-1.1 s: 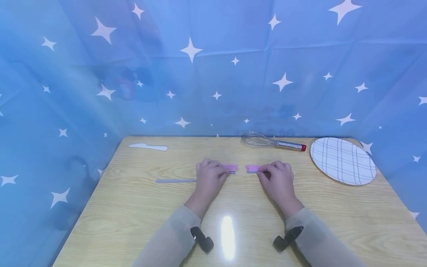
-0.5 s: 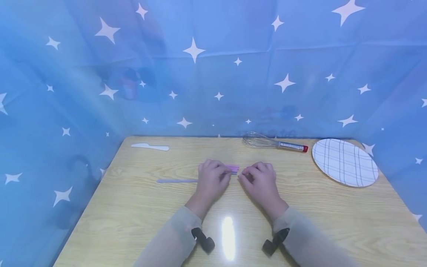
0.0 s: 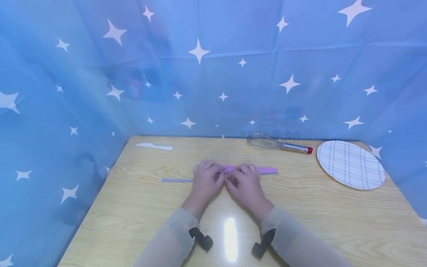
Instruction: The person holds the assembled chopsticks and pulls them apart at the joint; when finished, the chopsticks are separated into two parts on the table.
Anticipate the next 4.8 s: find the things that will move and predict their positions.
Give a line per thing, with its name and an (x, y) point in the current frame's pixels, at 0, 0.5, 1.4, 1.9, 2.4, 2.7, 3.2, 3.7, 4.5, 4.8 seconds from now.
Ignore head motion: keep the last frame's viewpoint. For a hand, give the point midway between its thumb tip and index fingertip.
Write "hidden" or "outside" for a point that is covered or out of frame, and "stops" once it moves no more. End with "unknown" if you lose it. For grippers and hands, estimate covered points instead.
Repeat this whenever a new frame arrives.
gray-blue chopstick handle half: (173, 180) (173, 180) (176, 181) (181, 185) (181, 183) (180, 183) (182, 182) (186, 181) (208, 182) (217, 181)
gray-blue chopstick tip half: (191, 180) (192, 180) (195, 180) (200, 184) (200, 180) (202, 178) (204, 180) (209, 180) (232, 181) (242, 182)
left hand: (231, 170) (219, 172) (183, 181) (188, 185) (187, 183) (186, 183) (187, 183) (193, 182) (214, 183) (223, 183)
right hand: (232, 180) (219, 182) (204, 182) (205, 184) (208, 180) (211, 178) (212, 180) (219, 182) (244, 182) (253, 182)

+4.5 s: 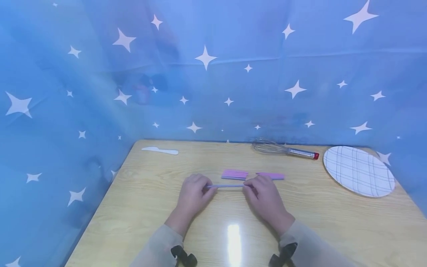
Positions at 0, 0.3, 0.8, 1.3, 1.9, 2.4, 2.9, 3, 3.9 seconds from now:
gray-blue chopstick handle half: (213, 186) (222, 186) (236, 188) (239, 187) (238, 186) (233, 183) (234, 182) stops
gray-blue chopstick tip half: (238, 185) (247, 186) (261, 189) (263, 189) (263, 188) (264, 187) (268, 183) (268, 182) (271, 180)
left hand: (220, 187) (228, 188) (240, 191) (244, 188) (243, 186) (240, 183) (240, 182) (239, 181) (239, 178)
right hand: (249, 187) (258, 187) (271, 190) (273, 191) (273, 190) (274, 189) (278, 184) (278, 184) (284, 181)

